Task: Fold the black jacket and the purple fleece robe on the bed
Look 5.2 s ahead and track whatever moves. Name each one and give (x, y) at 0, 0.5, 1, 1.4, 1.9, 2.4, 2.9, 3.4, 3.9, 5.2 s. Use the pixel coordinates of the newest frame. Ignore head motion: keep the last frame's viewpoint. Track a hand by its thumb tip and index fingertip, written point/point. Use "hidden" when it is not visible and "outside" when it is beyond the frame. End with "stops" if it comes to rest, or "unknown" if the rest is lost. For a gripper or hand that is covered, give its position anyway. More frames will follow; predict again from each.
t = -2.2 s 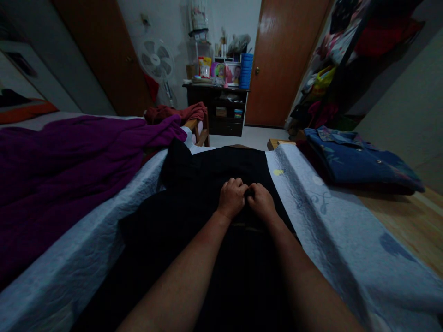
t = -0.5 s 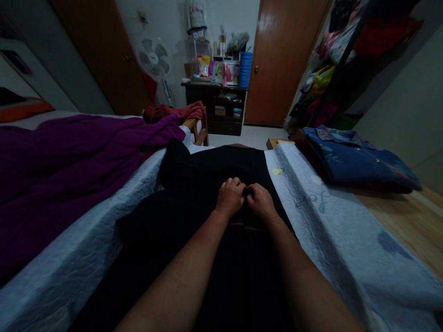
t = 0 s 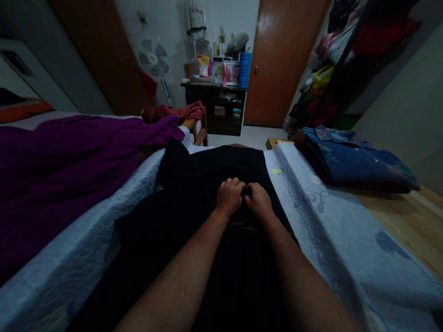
left hand: (240, 191)/(244, 189) (238, 192)/(243, 189) (237, 190)/(242, 189) (237, 188)/(243, 188) (228, 187)/(233, 188) (225, 204)/(226, 204) (205, 185)/(204, 175) (197, 174)/(201, 167) (226, 196)/(232, 186) (231, 192)/(229, 186)
right hand: (248, 195)/(245, 191) (249, 193)/(245, 192) (248, 195)/(245, 191) (251, 194)/(245, 190) (251, 195)/(244, 190) (249, 201)/(237, 188) (250, 200)/(237, 187) (250, 202)/(235, 187) (242, 199)/(235, 189) (230, 172)/(234, 163)

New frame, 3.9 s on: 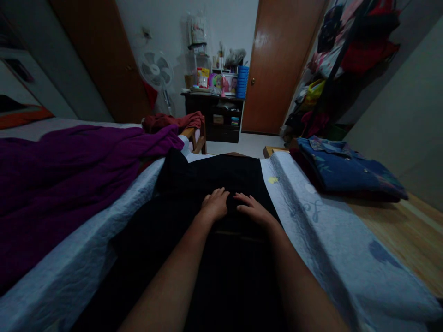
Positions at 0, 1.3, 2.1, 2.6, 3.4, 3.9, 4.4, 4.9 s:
black jacket: (219, 235) (221, 234) (217, 236) (217, 239) (219, 239) (220, 239) (218, 245) (218, 246)
left hand: (223, 206)/(229, 194) (228, 201)/(227, 195) (228, 203)/(227, 191) (195, 230)/(203, 208) (183, 222)/(194, 214) (178, 227)/(189, 216) (159, 244)/(167, 221) (147, 240)/(156, 230)
right hand: (239, 208)/(233, 198) (228, 180)/(232, 172) (238, 213)/(232, 201) (233, 218)/(224, 207) (229, 213)/(222, 206) (227, 208)/(220, 206) (222, 215)/(213, 207) (223, 212)/(213, 208)

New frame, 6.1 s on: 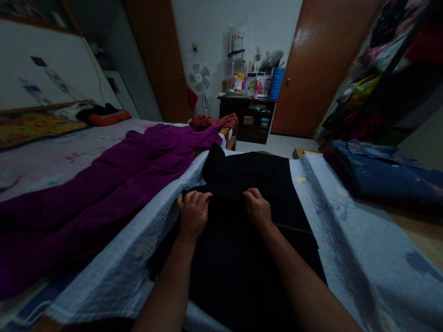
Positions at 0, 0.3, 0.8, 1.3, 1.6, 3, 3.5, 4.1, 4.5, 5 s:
left hand: (208, 201)/(212, 195) (200, 210)/(211, 196) (203, 207)/(211, 204) (206, 196)/(209, 193) (209, 188)/(207, 188) (225, 188)/(228, 185) (229, 208)/(232, 197) (227, 210)/(230, 208) (212, 212)/(222, 202) (211, 205)/(217, 200)
right hand: (247, 197)/(242, 195) (248, 199)/(242, 196) (229, 208)/(233, 209) (220, 217)/(223, 219) (217, 219)/(224, 222) unknown

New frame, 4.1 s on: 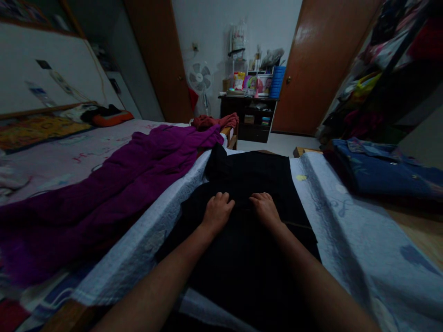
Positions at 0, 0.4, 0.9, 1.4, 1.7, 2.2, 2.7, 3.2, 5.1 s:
left hand: (229, 207)/(233, 205) (216, 209)/(224, 199) (214, 202)/(220, 198) (262, 190)/(261, 183) (267, 200)/(256, 183) (263, 195)/(249, 181) (261, 195)/(249, 182) (218, 186)/(219, 177) (262, 217)/(265, 210)
right hand: (253, 202)/(248, 200) (254, 200)/(252, 201) (274, 189)/(268, 182) (269, 187)/(266, 180) (263, 180)/(266, 171) (262, 171)/(266, 166) (266, 173)/(266, 170) (265, 176)/(266, 170) (291, 226)/(293, 214)

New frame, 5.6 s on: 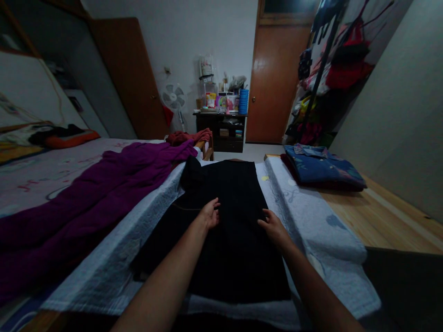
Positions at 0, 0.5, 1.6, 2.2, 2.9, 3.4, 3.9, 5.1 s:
left hand: (218, 200)/(222, 204) (227, 197)/(232, 198) (223, 199)/(223, 194) (229, 195)/(228, 193) (235, 188)/(234, 191) (234, 190)/(230, 185) (250, 205)/(247, 195) (249, 239)/(250, 221)
right hand: (258, 221)/(259, 211) (249, 182)/(249, 179) (245, 172)/(243, 167) (244, 174)/(242, 168) (249, 195)/(252, 187) (253, 210)/(256, 199) (256, 235)/(253, 220) (253, 260)/(248, 247)

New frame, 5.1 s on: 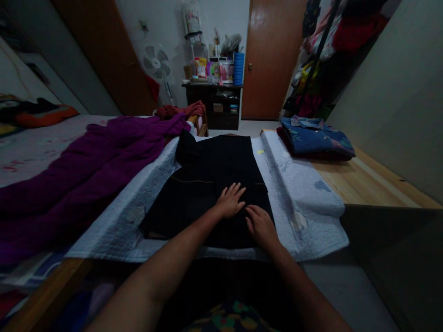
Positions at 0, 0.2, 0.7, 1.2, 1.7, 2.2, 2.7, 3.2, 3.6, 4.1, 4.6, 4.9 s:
left hand: (245, 203)/(246, 189) (244, 203)/(246, 189) (249, 215)/(242, 197) (232, 178)/(234, 173) (231, 168)/(231, 167) (231, 170)/(226, 163) (231, 169)/(227, 161) (229, 164)/(225, 162) (231, 161)/(227, 158) (232, 163)/(227, 158) (229, 166)/(226, 158) (228, 168)/(224, 160)
right hand: (248, 218)/(244, 210) (251, 222)/(244, 213) (248, 188)/(244, 179) (242, 181)/(239, 173) (242, 173)/(242, 175) (230, 162)/(233, 156) (230, 153)/(235, 147) (235, 151)/(239, 152) (235, 156)/(234, 156) (237, 157)/(235, 155) (235, 158)/(236, 159) (235, 158)/(235, 159)

